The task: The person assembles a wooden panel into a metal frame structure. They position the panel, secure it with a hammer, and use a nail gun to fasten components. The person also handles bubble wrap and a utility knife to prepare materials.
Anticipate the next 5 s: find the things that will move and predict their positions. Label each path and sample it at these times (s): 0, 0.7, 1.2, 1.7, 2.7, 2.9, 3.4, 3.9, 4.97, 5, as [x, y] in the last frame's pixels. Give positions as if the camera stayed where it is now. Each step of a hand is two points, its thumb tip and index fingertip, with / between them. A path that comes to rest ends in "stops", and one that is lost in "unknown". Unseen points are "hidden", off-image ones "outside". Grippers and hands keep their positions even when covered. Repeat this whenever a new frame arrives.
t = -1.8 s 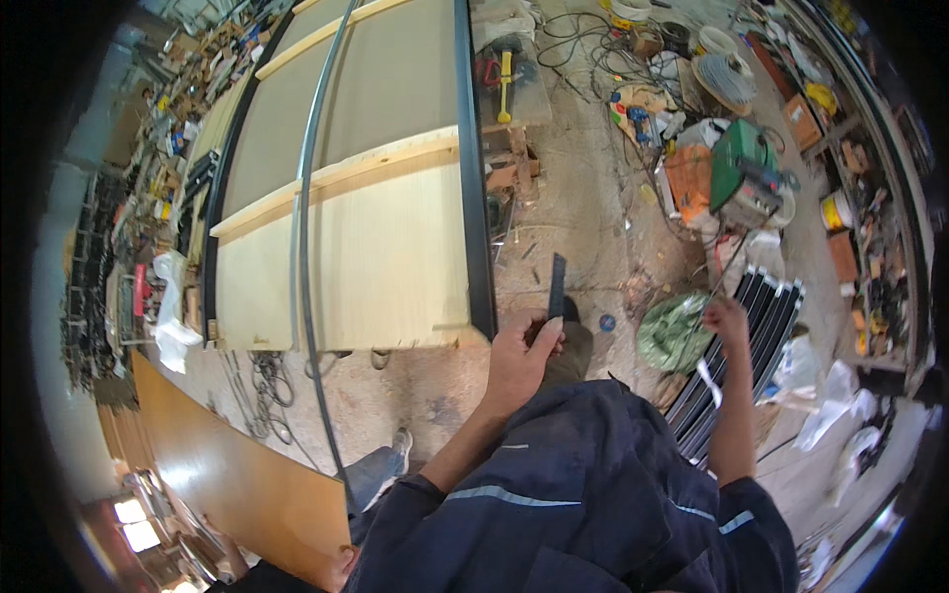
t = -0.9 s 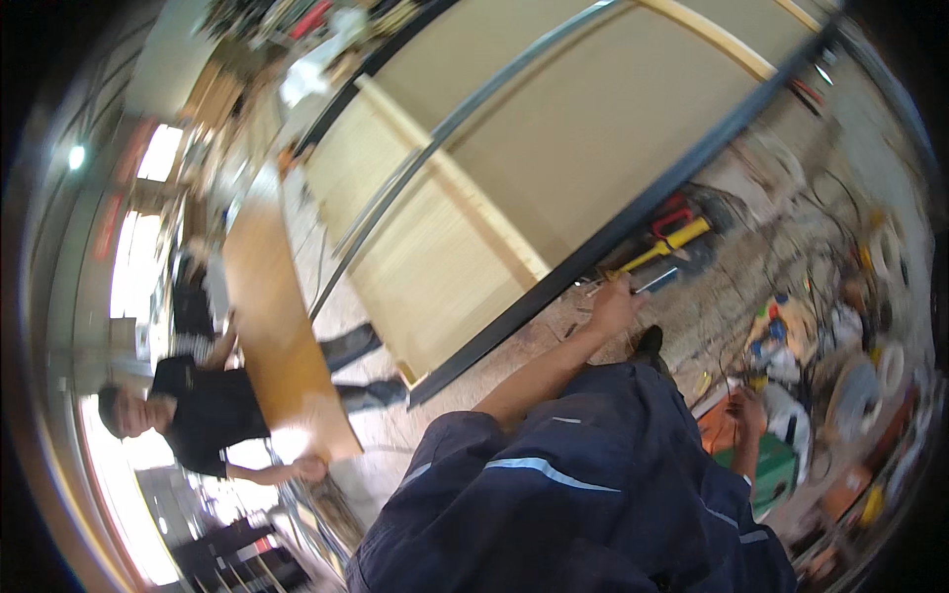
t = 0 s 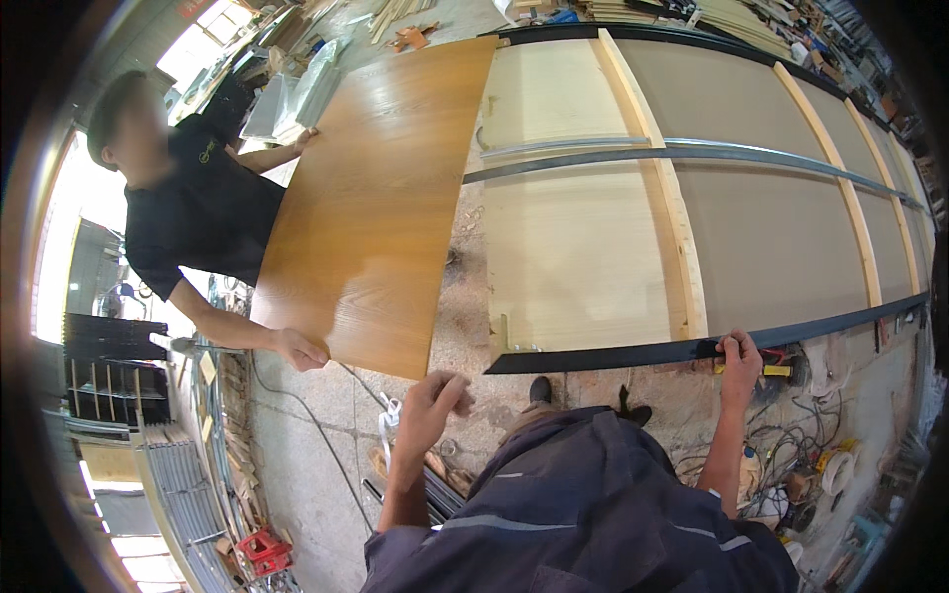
wood-grain panel: [378, 208] [385, 219] [382, 230] [375, 237] [388, 235] [395, 238] [436, 219] [506, 220] [663, 218] [667, 218]
left hand: [463, 380]/[468, 386] [347, 370]/[363, 354] [377, 350]/[381, 338] [385, 351]/[391, 338] [407, 357]/[412, 346] [431, 363]/[437, 350] [292, 354]/[302, 348] [365, 313]/[364, 312] [553, 301]/[543, 294] [564, 299]/[552, 292]
right hand: [732, 339]/[727, 335] [735, 331]/[739, 324] [741, 331]/[746, 326] [745, 330]/[752, 323] [739, 331]/[746, 324] [741, 330]/[747, 323] [736, 331]/[741, 326] [739, 335]/[734, 334] [722, 381]/[715, 374] [719, 387]/[713, 379]

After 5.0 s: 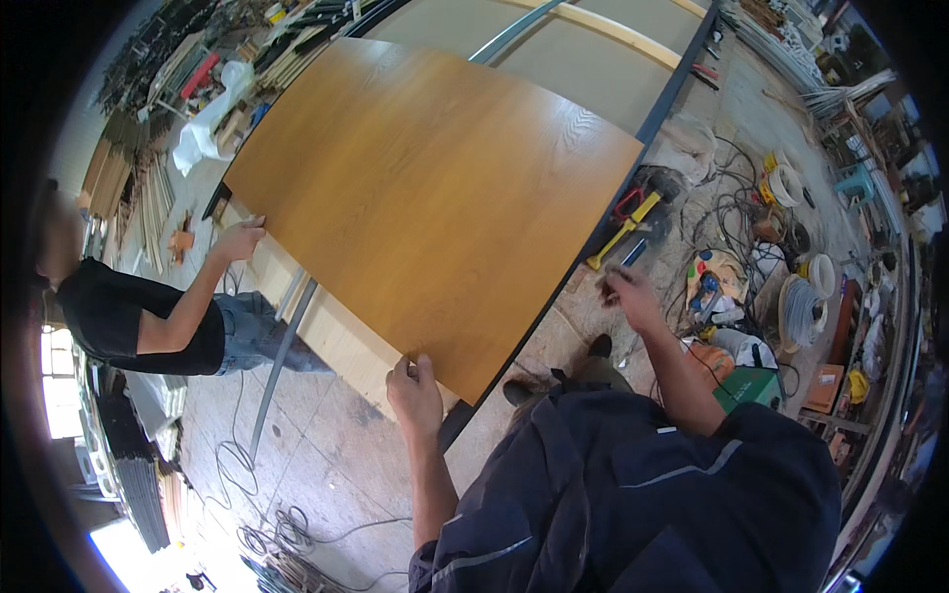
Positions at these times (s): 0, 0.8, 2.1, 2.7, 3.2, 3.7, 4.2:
wood-grain panel: [434, 211] [470, 152] [617, 5] [599, 17] [641, 0] outside outside
left hand: [422, 360]/[413, 360] [414, 265]/[406, 284] [601, 42]/[592, 48] [604, 38]/[594, 49] [640, 16]/[633, 23] [654, 8]/[646, 13] [654, 2]/[652, 8]
right hand: [614, 273]/[603, 272] [734, 326]/[729, 330] [794, 241]/[792, 243] [787, 159]/[782, 161] [775, 115]/[771, 117] [743, 43]/[741, 47] [722, 4]/[717, 6]

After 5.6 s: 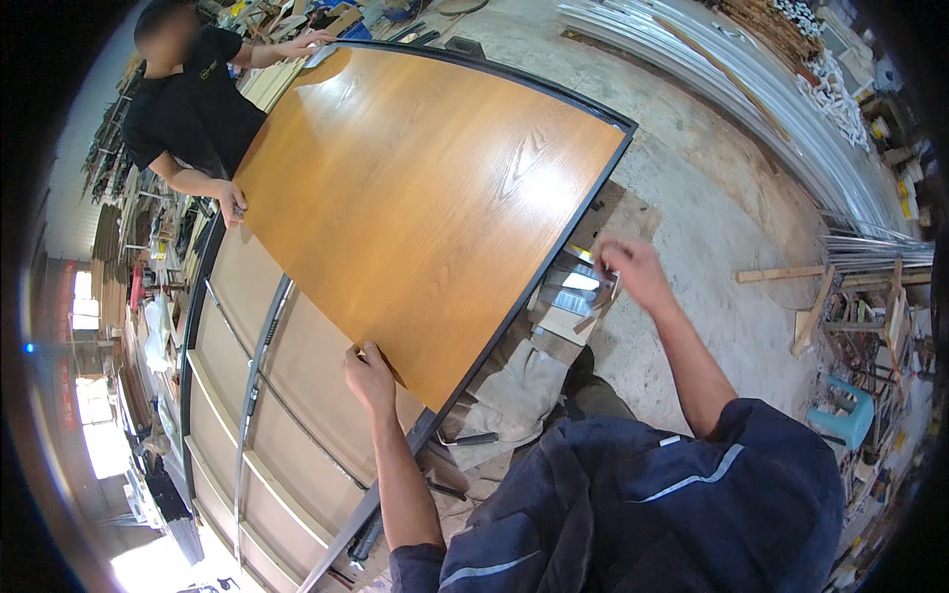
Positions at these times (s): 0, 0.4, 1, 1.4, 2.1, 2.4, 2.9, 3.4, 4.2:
wood-grain panel: [423, 208] [421, 201] [423, 204] [432, 197] [437, 186] [437, 179] [442, 189] [464, 220] [443, 250]
left hand: [368, 344]/[361, 347] [374, 340]/[362, 345] [372, 345]/[362, 355] [365, 342]/[363, 358] [373, 330]/[368, 351] [369, 328]/[368, 351] [361, 325]/[360, 350] [368, 318]/[362, 339] [407, 376]/[403, 371]
right hand: [604, 252]/[593, 256] [558, 98]/[554, 96] [606, 66]/[606, 73] [600, 106]/[599, 121] [608, 102]/[603, 122] [580, 121]/[589, 125] [583, 121]/[594, 126] [591, 110]/[595, 118] [714, 345]/[714, 340]

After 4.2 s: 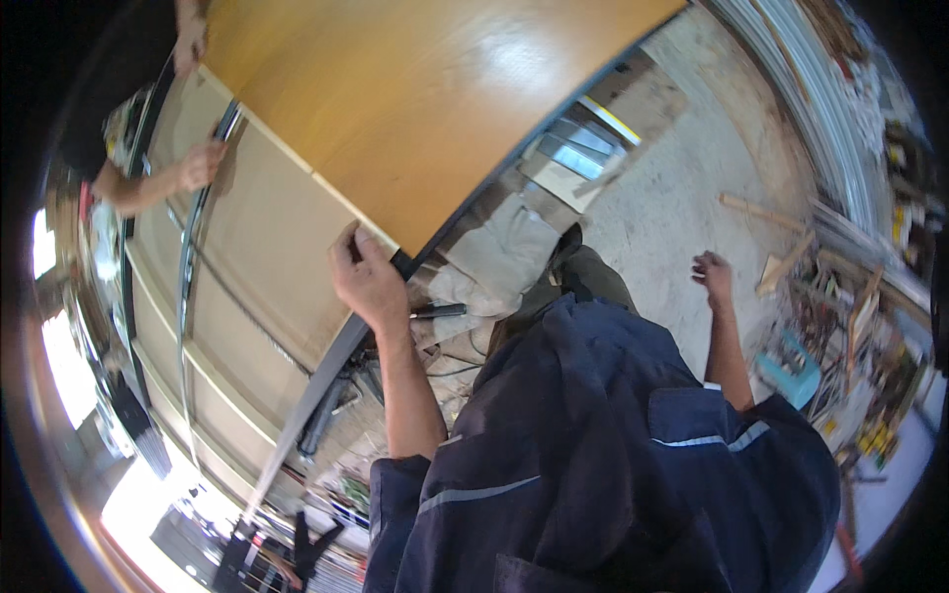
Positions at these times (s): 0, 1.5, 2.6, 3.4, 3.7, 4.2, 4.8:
wood-grain panel: [423, 82] [371, 13] stops
long black trim strip: hidden [544, 210] [748, 237] [253, 148] [260, 148] [248, 142] [248, 134]
left hand: [360, 232]/[355, 225] [332, 237]/[312, 242] [342, 211]/[329, 208] [419, 211]/[415, 200] [270, 154]/[294, 157] [246, 128]/[264, 129] [283, 142]/[255, 143]
right hand: [700, 256]/[699, 251] [571, 246]/[570, 243] [719, 294]/[710, 294] [343, 183]/[348, 163] [425, 245]/[425, 212] [368, 244]/[368, 213] [360, 232]/[363, 208]

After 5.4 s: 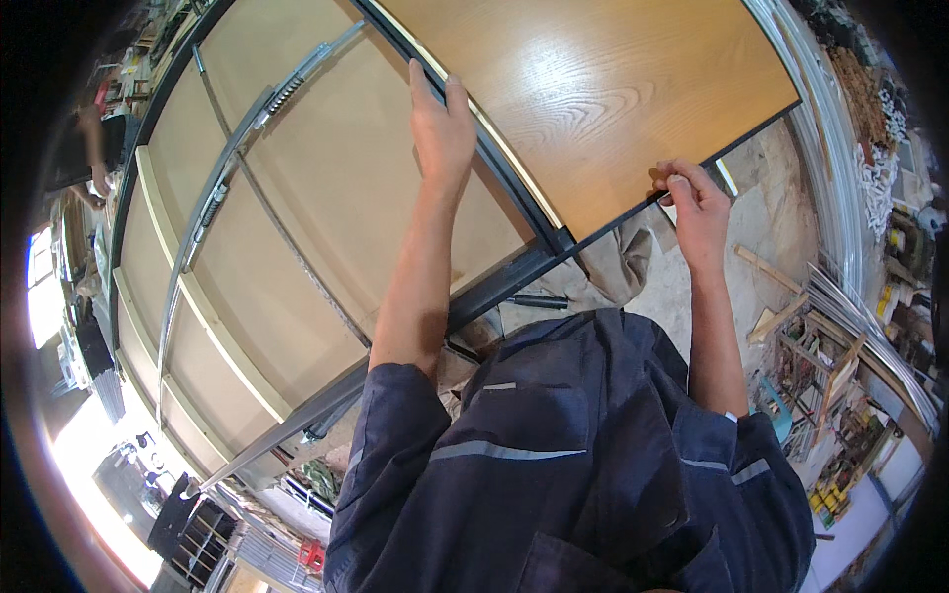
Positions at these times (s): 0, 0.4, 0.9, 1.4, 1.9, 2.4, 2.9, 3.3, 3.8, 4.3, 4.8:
long black trim strip: [452, 119] [470, 114] [495, 125] [415, 62] stops
left hand: [454, 76]/[413, 63] [455, 71]/[423, 62] [469, 64]/[441, 57] [472, 323]/[467, 312] [441, 389]/[445, 382] [487, 364]/[482, 356] [474, 386]/[472, 377] [438, 421]/[437, 415] [317, 483]/[322, 481] [244, 471]/[236, 480] [243, 491]/[243, 496]
right hand: [668, 177]/[660, 166] [680, 164]/[669, 156] [714, 126]/[709, 118] [706, 109]/[697, 100] [712, 164]/[702, 156] [669, 356]/[667, 357] [638, 342]/[640, 325] [568, 341]/[565, 330] [386, 428]/[388, 424] [351, 437]/[353, 426] [360, 454]/[362, 452]

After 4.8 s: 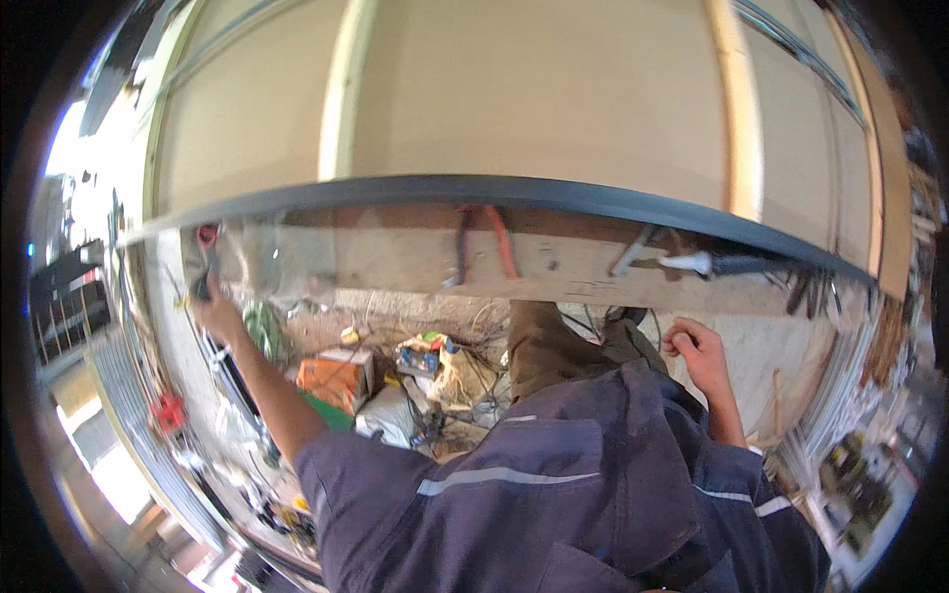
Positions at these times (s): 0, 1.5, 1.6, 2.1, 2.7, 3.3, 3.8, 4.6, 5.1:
yellow-handled rubber mallet: [200, 285] [902, 355] [907, 341] [908, 314] [910, 312] [912, 298] [918, 228] [890, 118] [891, 106]
long black trim strip: [883, 179] [883, 179] [876, 189] [876, 192] [875, 198] [883, 182] [896, 173] [881, 152] [879, 146]
left hand: [214, 277]/[200, 287] [878, 224]/[881, 195] [873, 215]/[877, 181] [873, 220]/[877, 182] [874, 221]/[878, 183] [873, 224]/[878, 189] [877, 241]/[883, 213] [877, 247]/[879, 213] [877, 251]/[879, 216]
right hand: [678, 337]/[670, 335] [853, 384]/[861, 362] [862, 365]/[867, 340] [868, 332]/[869, 311] [870, 334]/[871, 312] [876, 325]/[874, 302] [894, 241]/[891, 215] [882, 132]/[879, 128] [880, 108]/[878, 107]

